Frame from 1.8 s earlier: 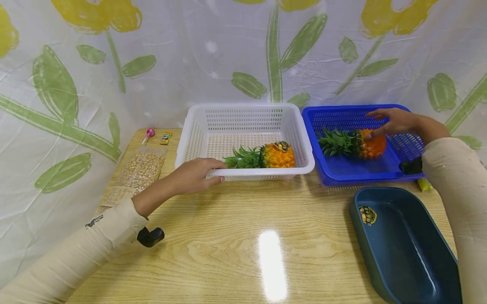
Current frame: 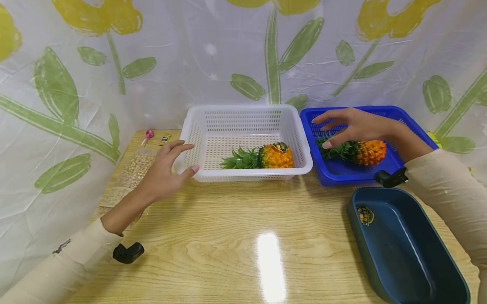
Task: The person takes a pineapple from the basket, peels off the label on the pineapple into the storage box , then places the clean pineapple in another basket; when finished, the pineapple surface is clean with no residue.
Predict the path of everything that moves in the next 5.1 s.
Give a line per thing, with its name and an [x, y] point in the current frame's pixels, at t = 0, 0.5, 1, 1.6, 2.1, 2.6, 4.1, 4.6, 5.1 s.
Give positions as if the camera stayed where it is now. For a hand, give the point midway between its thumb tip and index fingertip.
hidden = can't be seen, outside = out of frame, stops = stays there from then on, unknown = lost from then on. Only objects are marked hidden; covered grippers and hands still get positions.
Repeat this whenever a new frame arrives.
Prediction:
yellow-orange pineapple with long green leaves: [266, 158] [266, 158] [266, 158] [266, 158] [266, 158] [264, 158] [264, 156] [264, 154] [271, 148]
round black and yellow label: [280, 147] [280, 147] [280, 147] [280, 147] hidden hidden [275, 140] [277, 135] [284, 132]
right hand: [311, 134] [289, 136] [273, 135] [264, 140] [262, 148] [263, 152] [261, 151] [262, 147] [268, 141]

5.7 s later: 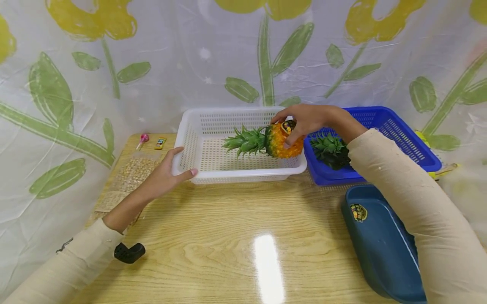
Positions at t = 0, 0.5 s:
round black and yellow label: [288, 127] [297, 122]

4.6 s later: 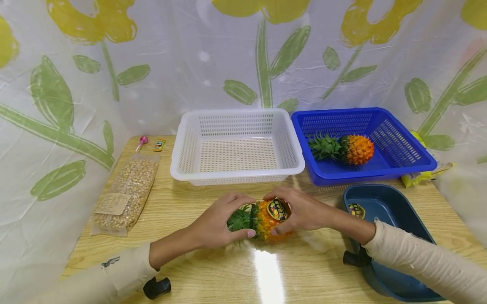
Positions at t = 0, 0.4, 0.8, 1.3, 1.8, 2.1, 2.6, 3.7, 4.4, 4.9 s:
round black and yellow label: [279, 209] [279, 208] [278, 207] [277, 206] [275, 208] [276, 206] [279, 199] [321, 204] [360, 218] [374, 227]
right hand: [261, 214] [262, 213] [263, 212] [264, 204] [266, 202] [271, 200] [276, 196] [311, 197] [349, 211] [363, 218]

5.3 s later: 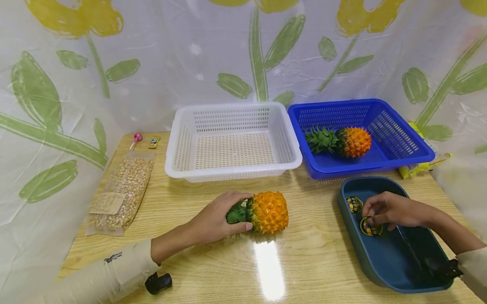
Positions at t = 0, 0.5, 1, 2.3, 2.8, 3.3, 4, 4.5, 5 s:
yellow-orange pineapple with long green leaves: [257, 213] [257, 212] [257, 212] [257, 212] [257, 212] [256, 212] [257, 211] [274, 202] [314, 169]
left hand: [248, 209] [248, 208] [248, 208] [248, 209] [247, 208] [247, 207] [240, 201] [223, 180] [211, 166]
right hand: [358, 218] [357, 215] [361, 205] [267, 198] [249, 209] [251, 211] [255, 211] [273, 201] [311, 169]

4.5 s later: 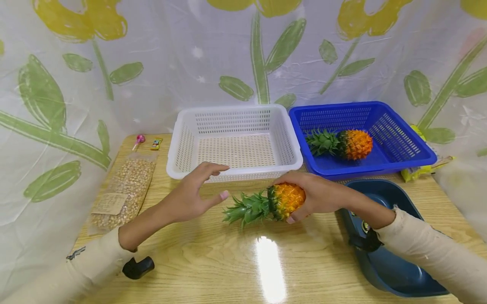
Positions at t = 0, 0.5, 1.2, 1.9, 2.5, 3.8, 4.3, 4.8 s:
yellow-orange pineapple with long green leaves: [275, 203] [314, 171] [352, 140] [362, 141] [362, 145] [356, 146] [355, 148] [355, 150]
left hand: [224, 181] [212, 168] [214, 170] [214, 170] [214, 173] stops
right hand: [274, 202] [311, 171] [347, 138] [360, 135] [358, 138] [352, 142] [350, 144] [350, 146]

